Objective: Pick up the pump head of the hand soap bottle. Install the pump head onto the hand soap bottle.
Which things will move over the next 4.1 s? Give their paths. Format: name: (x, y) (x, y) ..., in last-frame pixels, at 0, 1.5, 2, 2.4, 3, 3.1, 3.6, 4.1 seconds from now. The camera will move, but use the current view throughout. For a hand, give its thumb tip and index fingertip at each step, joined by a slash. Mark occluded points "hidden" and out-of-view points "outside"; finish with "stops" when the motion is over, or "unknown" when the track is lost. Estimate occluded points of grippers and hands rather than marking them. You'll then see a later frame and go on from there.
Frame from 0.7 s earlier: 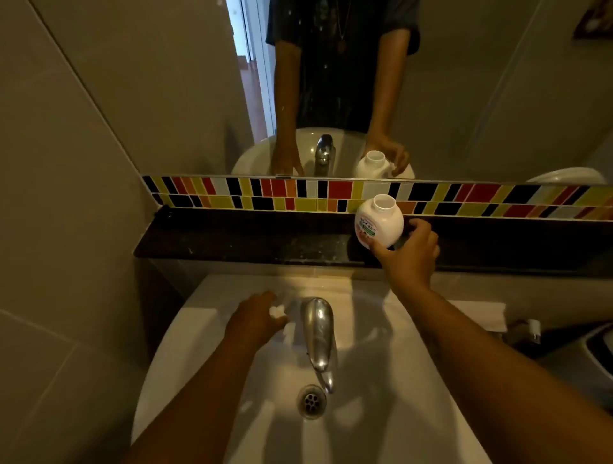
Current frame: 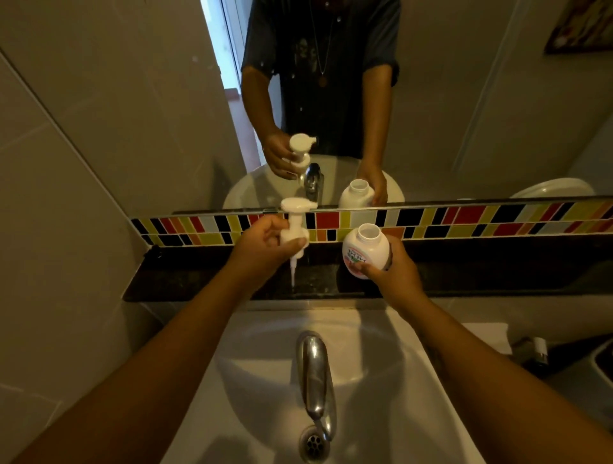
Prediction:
white soap pump head: (297, 226) (369, 219) (364, 220) (352, 223) (349, 223) stops
white hand soap bottle with pink label: (366, 253) (366, 253) (362, 256) (352, 258) (350, 259) (350, 258) (346, 257) (344, 255)
left hand: (304, 242)/(296, 229) (361, 234)/(359, 215) (366, 239)/(355, 213) (369, 240)/(352, 216) (364, 239)/(343, 213) (363, 239)/(343, 213) (357, 244)/(351, 214) (350, 260)/(338, 226)
right hand: (356, 264)/(374, 237) (355, 262)/(374, 236) (354, 265)/(370, 238) (343, 265)/(356, 239) (341, 266)/(355, 240) (340, 266)/(355, 239) stops

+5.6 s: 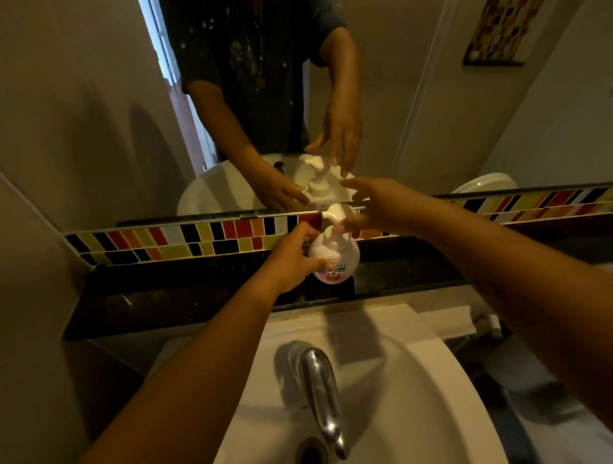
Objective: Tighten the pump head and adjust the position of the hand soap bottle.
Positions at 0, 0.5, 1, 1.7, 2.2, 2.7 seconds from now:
white soap pump head: (335, 222) (336, 221) (337, 221) (339, 222) (293, 219) (282, 213)
white hand soap bottle with pink label: (334, 258) (335, 258) (334, 259) (333, 258) (291, 255) (282, 248)
left hand: (333, 262)/(323, 235) (333, 263)/(324, 232) (333, 263)/(323, 237) (333, 262)/(322, 228) (285, 260)/(277, 233) (271, 260)/(257, 239)
right hand: (336, 225)/(336, 181) (337, 225)/(334, 208) (326, 227)/(336, 205) (342, 249)/(348, 218) (302, 260)/(303, 228) (292, 258)/(300, 225)

